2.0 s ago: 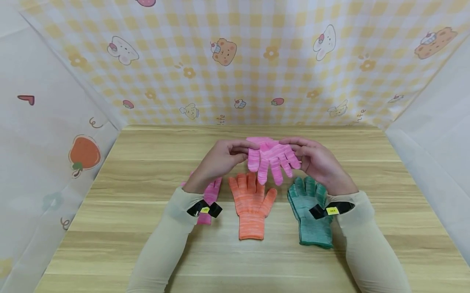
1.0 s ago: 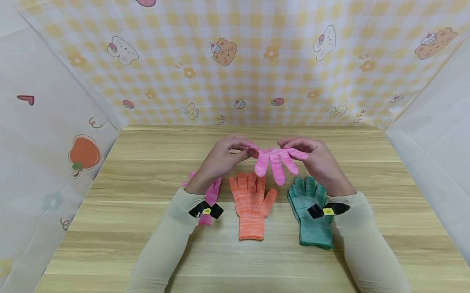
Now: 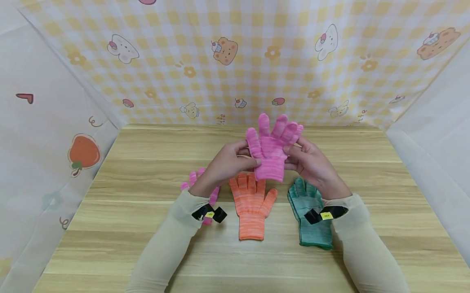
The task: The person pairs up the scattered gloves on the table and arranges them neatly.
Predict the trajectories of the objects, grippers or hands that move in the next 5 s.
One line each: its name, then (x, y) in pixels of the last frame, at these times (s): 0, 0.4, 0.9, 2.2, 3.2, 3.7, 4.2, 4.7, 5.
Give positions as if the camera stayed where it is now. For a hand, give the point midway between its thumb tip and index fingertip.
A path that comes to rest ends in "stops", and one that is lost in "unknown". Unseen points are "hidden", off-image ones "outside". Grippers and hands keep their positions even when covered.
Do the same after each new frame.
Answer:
pink knit glove: (272, 151) (270, 154) (270, 157) (234, 165) (207, 181) (201, 186) (200, 191) stops
left hand: (258, 156) (257, 158) (257, 163) (221, 168) (194, 184) (188, 185) (186, 192) (184, 194) (181, 190)
right hand: (280, 141) (279, 142) (278, 145) (245, 155) (215, 165) (210, 169) (207, 177) (208, 178) (207, 173)

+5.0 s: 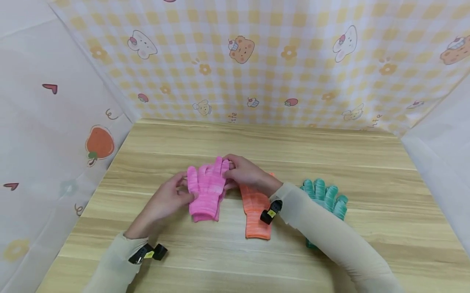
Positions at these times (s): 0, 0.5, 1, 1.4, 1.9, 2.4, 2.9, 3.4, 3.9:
left hand: (192, 186) (189, 176) (191, 185) (191, 187) (194, 192) (192, 194) (192, 191) (202, 192) (210, 197)
right hand: (217, 170) (216, 159) (219, 170) (221, 169) (224, 173) (227, 175) (234, 169) (259, 192) (261, 207)

